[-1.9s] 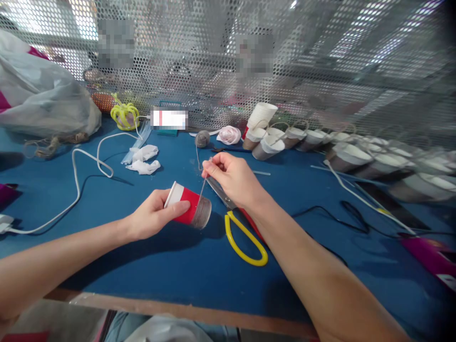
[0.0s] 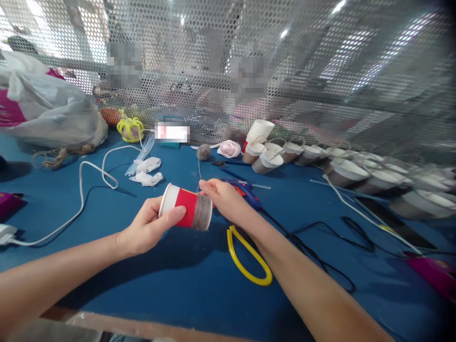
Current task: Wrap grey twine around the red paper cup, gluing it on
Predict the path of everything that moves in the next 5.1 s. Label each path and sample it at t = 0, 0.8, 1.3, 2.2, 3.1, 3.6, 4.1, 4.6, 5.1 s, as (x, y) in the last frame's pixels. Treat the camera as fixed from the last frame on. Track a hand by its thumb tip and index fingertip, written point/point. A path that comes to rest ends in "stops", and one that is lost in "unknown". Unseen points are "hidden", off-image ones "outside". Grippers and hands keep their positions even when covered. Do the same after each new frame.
red paper cup: (187, 208) (189, 218) (186, 220) (187, 218) stops
blue hot glue gun: (242, 188) (242, 188) (242, 190) (242, 194) (234, 228) (233, 231) (235, 228) (237, 222) (235, 231)
grey twine: (200, 182) (192, 186) (197, 191) stops
left hand: (183, 208)/(192, 214) (193, 211)/(191, 221) (191, 210)/(190, 224) (190, 209)/(189, 223) (189, 204)/(186, 221) (187, 204)/(185, 221) (188, 206)/(180, 225) (187, 209)/(186, 223) (187, 207)/(186, 221)
right hand: (198, 182)/(200, 198) (203, 183)/(183, 192) (220, 178)/(218, 176) (237, 209)/(234, 208) (231, 233)/(228, 240) (228, 239)/(227, 243) (228, 236)/(228, 240) (228, 233)/(230, 243) (230, 242)/(229, 243)

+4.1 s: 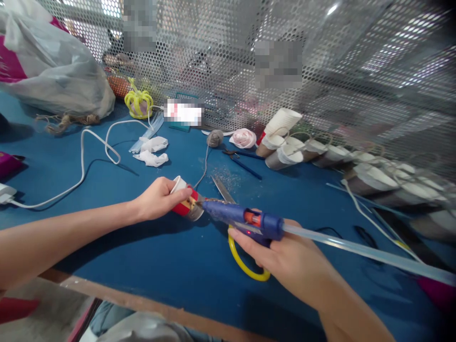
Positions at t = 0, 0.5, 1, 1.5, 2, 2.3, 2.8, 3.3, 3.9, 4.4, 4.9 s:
blue hot glue gun: (244, 220) (248, 214) (243, 223) (247, 217) (246, 206) (249, 206) (249, 204) (248, 219) (245, 223) (261, 213) (258, 207)
left hand: (193, 191)/(182, 208) (191, 193)/(188, 207) (192, 192)/(189, 206) (191, 193)/(189, 207) (191, 198)/(187, 210) (191, 200)/(183, 213) (191, 199)/(184, 213) (192, 192)/(191, 207) (192, 190)/(192, 206) (190, 200)/(181, 217) (189, 209)/(184, 224)
right hand: (234, 228)/(232, 231) (234, 224)/(234, 235) (235, 234)/(233, 234) (234, 227)/(236, 237) (232, 219)/(258, 244) (234, 219)/(250, 238) (233, 218)/(256, 243) (238, 237)/(233, 232) (234, 231)/(234, 232) (240, 223)/(248, 239) (238, 219)/(263, 247)

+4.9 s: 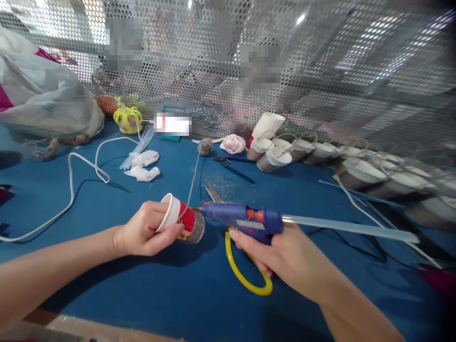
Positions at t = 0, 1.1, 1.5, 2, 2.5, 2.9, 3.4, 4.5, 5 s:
red paper cup: (184, 219) (181, 216) (185, 222) (181, 228) (185, 234) (185, 234) (185, 239) (170, 195) (174, 200)
blue hot glue gun: (245, 219) (245, 191) (245, 185) stops
grey twine: (192, 187) (189, 186) (193, 201) (207, 203) (207, 207) (206, 205) (201, 206) (195, 171) (195, 174)
left hand: (179, 225)/(176, 242) (177, 221)/(163, 238) (183, 224)/(167, 239) (189, 207)/(183, 224) (190, 220)/(184, 239) (187, 226)/(173, 247) (182, 240)/(156, 256) (162, 176)/(169, 181) (170, 180)/(176, 190)
right hand: (230, 231)/(257, 259) (218, 179)/(216, 186) (188, 185)/(185, 193) (225, 160)/(215, 179) (215, 164)/(210, 181) (207, 170)/(207, 188) (194, 184)/(195, 201) (207, 173)/(204, 193) (182, 206)/(196, 203)

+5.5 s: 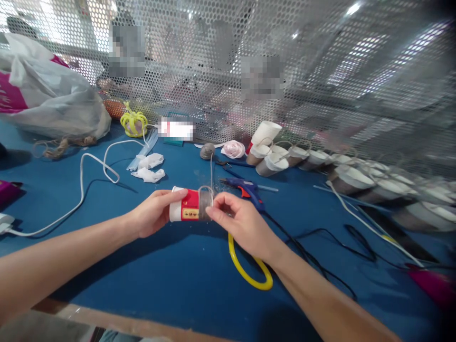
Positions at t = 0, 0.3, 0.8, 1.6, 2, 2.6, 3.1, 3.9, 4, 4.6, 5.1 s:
red paper cup: (190, 205) (189, 213) (191, 222) (189, 231) (187, 222) (188, 213) stops
blue hot glue gun: (245, 188) (245, 188) (245, 188) (247, 189) (248, 190) (256, 185) (262, 210) (242, 237) (242, 237) (243, 236) (246, 232)
grey twine: (212, 190) (210, 192) (203, 199) (193, 173) (192, 177) (189, 176) (189, 176) (187, 179) stops
left hand: (190, 192)/(198, 201) (196, 204)/(199, 209) (202, 218)/(193, 229) (201, 213)/(192, 231) (196, 205)/(190, 223) (192, 201)/(186, 224) (189, 197)/(175, 220) (190, 196)/(186, 220) (190, 196)/(184, 220) (190, 197)/(182, 222) (190, 200)/(181, 226)
right hand: (205, 209)/(214, 216) (214, 199)/(209, 206) (202, 190)/(197, 194) (213, 151)/(206, 165) (256, 178)/(255, 183) (248, 207)/(251, 209) (241, 222)/(236, 229) (236, 238)/(234, 246) (234, 238)/(236, 245) (235, 239)/(237, 243) (237, 232)/(236, 245)

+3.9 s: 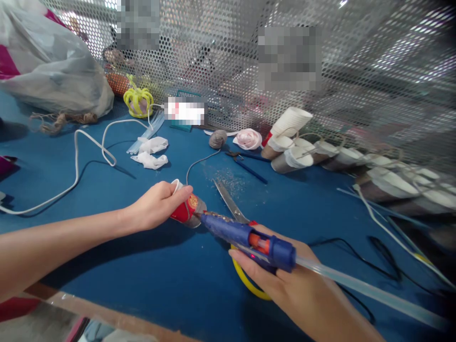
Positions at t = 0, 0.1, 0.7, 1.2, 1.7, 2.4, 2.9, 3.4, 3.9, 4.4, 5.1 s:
blue hot glue gun: (249, 241) (249, 241) (250, 241) (254, 237) (254, 234) (253, 240) (249, 245) (257, 227) (257, 222) (257, 227) (257, 231)
left hand: (192, 188)/(185, 213) (192, 188)/(183, 214) (191, 189)/(181, 215) (191, 193)/(179, 219) (191, 192)/(182, 219) (191, 191)/(183, 217) (191, 190)/(179, 217) (189, 200)/(174, 222) (188, 204)/(169, 220) (189, 200)/(171, 220) (190, 200)/(174, 222)
right hand: (241, 243)/(238, 250) (239, 243)/(241, 250) (240, 244)/(242, 248) (244, 237)/(240, 250) (246, 244)/(240, 246) (241, 242)/(237, 256) (235, 247)/(238, 255) (237, 238)/(268, 273) (236, 234)/(256, 256) (244, 248)/(279, 285) (238, 246)/(262, 273)

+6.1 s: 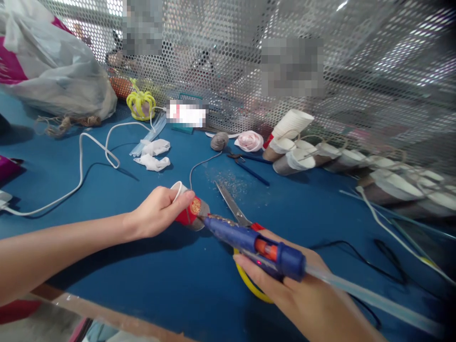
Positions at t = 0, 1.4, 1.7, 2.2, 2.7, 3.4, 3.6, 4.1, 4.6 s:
red paper cup: (191, 208) (194, 211) (194, 212) (192, 212) (195, 221) (190, 221) (194, 228) (197, 234) (197, 235)
blue hot glue gun: (256, 248) (291, 205) (274, 178) (261, 186) (276, 197) stops
grey twine: (193, 168) (211, 175) (213, 174) (211, 176) (205, 184) (225, 206) (226, 203) (220, 204) (217, 202)
left hand: (194, 192)/(191, 220) (190, 203)/(172, 222) (188, 207)/(168, 223) (187, 211)/(166, 225) (190, 224)/(173, 238) (203, 203)/(192, 219) (206, 212)/(190, 227) (205, 221)/(184, 241) (192, 232)/(169, 248)
right hand: (241, 252)/(244, 260) (267, 217)/(261, 222) (263, 182)/(261, 190) (259, 184)/(258, 181) (197, 182)/(193, 189) (256, 161)/(246, 182) (247, 161)/(244, 180) (230, 169)/(230, 185) (217, 179)/(219, 195)

